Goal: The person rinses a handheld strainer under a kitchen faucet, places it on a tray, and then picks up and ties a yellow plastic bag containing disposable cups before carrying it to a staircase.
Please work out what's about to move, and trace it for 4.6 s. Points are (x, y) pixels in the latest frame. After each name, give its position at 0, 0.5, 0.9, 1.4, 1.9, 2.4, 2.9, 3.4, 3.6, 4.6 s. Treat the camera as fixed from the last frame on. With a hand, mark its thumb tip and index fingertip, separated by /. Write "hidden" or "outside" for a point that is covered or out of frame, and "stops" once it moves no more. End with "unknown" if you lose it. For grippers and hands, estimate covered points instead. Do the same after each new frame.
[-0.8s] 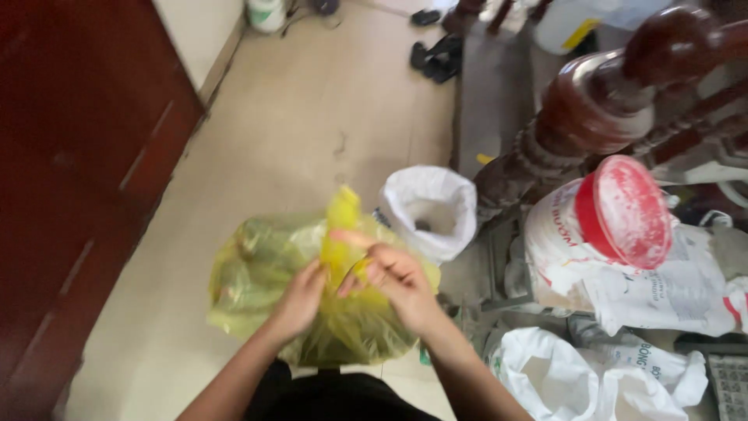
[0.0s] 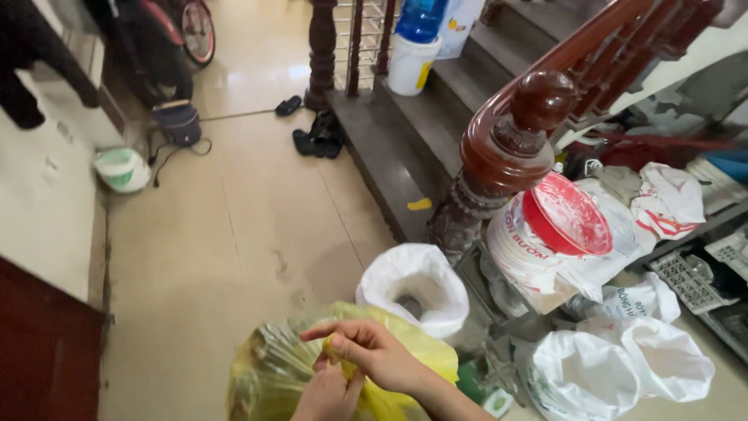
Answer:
yellow plastic bag of disposable cups: (339, 365) (293, 219) (308, 142) outside outside outside outside outside outside (365, 33)
left hand: (361, 374)/(352, 363) (314, 240)/(318, 257) (308, 188)/(309, 181) (322, 21)/(326, 16) outside outside outside outside outside (368, 47)/(366, 50)
right hand: (332, 337)/(324, 353) (328, 247)/(331, 254) (326, 176)/(335, 185) (331, 28)/(325, 27) outside outside outside outside outside (395, 36)/(398, 46)

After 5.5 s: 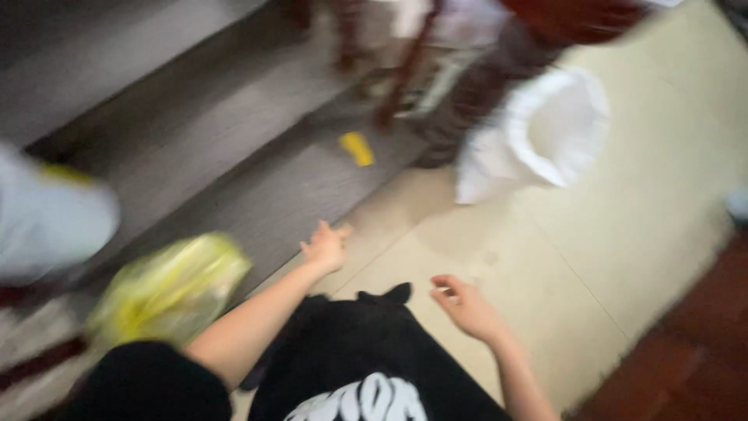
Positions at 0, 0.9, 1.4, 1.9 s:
left hand: (342, 249)/(348, 230) outside outside outside
right hand: (433, 293)/(434, 282) outside outside outside

